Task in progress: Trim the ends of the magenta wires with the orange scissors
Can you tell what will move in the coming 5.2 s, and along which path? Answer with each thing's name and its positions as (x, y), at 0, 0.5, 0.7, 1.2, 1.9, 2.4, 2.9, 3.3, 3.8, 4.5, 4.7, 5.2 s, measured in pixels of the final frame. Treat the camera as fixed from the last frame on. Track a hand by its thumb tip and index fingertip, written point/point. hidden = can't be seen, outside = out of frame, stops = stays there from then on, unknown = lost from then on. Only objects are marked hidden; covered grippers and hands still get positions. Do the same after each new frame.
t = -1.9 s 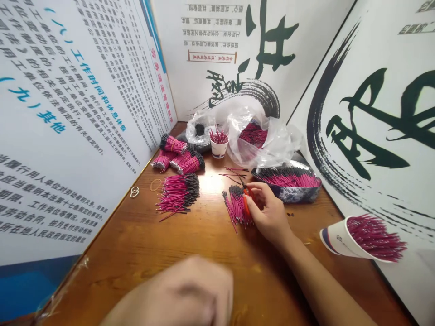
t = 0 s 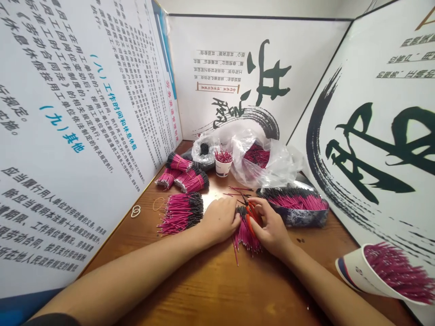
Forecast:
left hand: (237, 213)/(235, 209) (236, 213)/(236, 210) (233, 211)/(233, 209) (237, 217)/(236, 212) (233, 208)/(233, 211) (231, 197)/(231, 197) stops
right hand: (248, 216)/(247, 203) (250, 214)/(253, 205) (250, 215)/(253, 206) (249, 216)/(251, 206) (249, 216)/(251, 206) (246, 216)/(248, 210) (244, 220)/(246, 212) stops

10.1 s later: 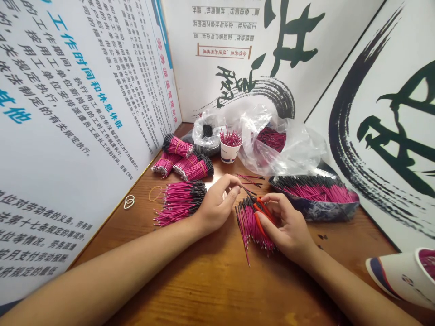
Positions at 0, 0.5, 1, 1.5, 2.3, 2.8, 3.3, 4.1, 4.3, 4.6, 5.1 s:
left hand: (239, 187)/(242, 190) (242, 194)/(244, 197) (199, 174)/(196, 183) (234, 217)/(237, 223) (239, 214)/(238, 219) (249, 188)/(243, 193) (237, 184)/(240, 190) stops

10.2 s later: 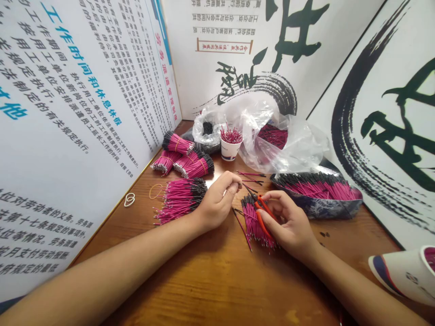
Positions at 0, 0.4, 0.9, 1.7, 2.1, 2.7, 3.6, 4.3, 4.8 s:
left hand: (238, 184)/(241, 192) (239, 184)/(242, 192) (239, 184)/(242, 193) (238, 184)/(242, 191) (238, 185)/(242, 191) (239, 185)/(241, 193) (239, 184)/(242, 192) (243, 188)/(243, 194) (204, 178)/(201, 185)

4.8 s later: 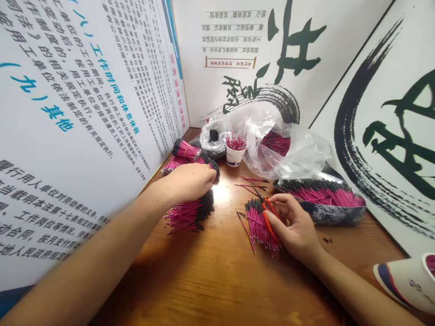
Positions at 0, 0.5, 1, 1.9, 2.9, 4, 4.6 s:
left hand: (211, 182)/(208, 188) (241, 217)/(244, 219) (254, 190)/(248, 194) (246, 185)/(246, 191) (245, 189)/(243, 189) (247, 187)/(246, 192) (248, 190)/(245, 193)

